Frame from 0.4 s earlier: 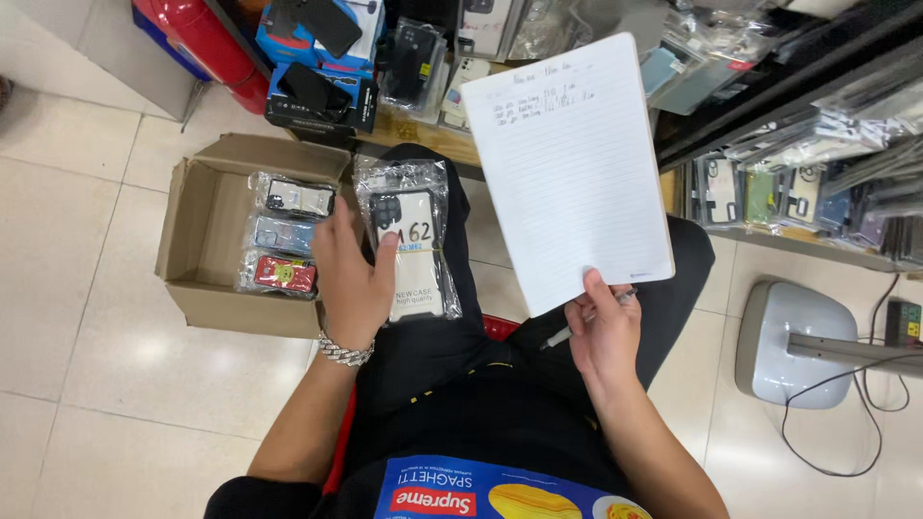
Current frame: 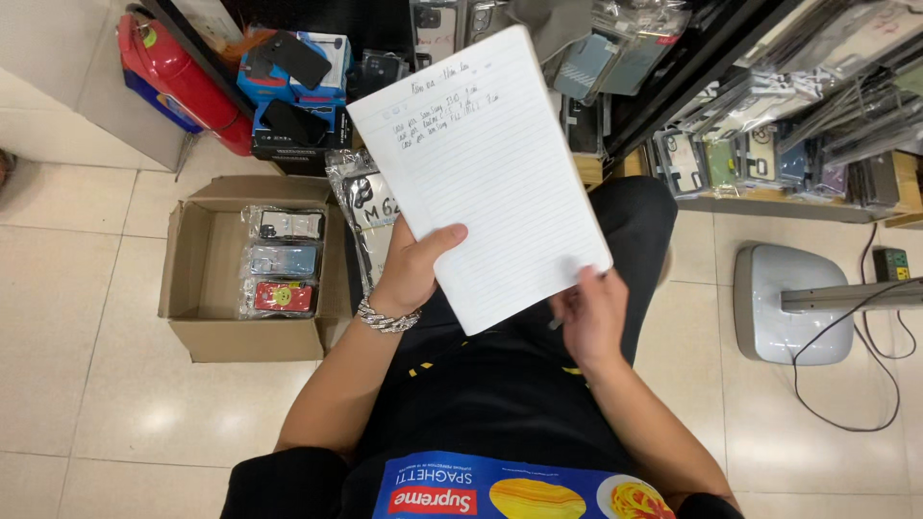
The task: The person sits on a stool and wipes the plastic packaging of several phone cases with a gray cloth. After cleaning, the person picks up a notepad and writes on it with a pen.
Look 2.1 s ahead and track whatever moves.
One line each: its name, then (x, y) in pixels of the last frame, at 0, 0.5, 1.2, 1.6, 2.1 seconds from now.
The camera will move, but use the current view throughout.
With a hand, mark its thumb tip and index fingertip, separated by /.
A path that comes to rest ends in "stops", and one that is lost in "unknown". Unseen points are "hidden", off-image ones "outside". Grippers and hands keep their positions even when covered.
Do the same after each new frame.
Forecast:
white lined notepad: (479, 179) (546, 294) (557, 341) (564, 348) (568, 352)
gray ballpoint pen: (565, 314) (649, 360) (598, 330) (590, 380) (610, 414)
left hand: (469, 233)/(457, 182) (510, 339)/(518, 285) (502, 360)/(526, 311) (507, 364)/(528, 333) (510, 376)/(543, 340)
right hand: (590, 270)/(572, 277) (734, 304)/(694, 319) (606, 349)/(598, 328) (541, 372)/(546, 337) (548, 364)/(557, 369)

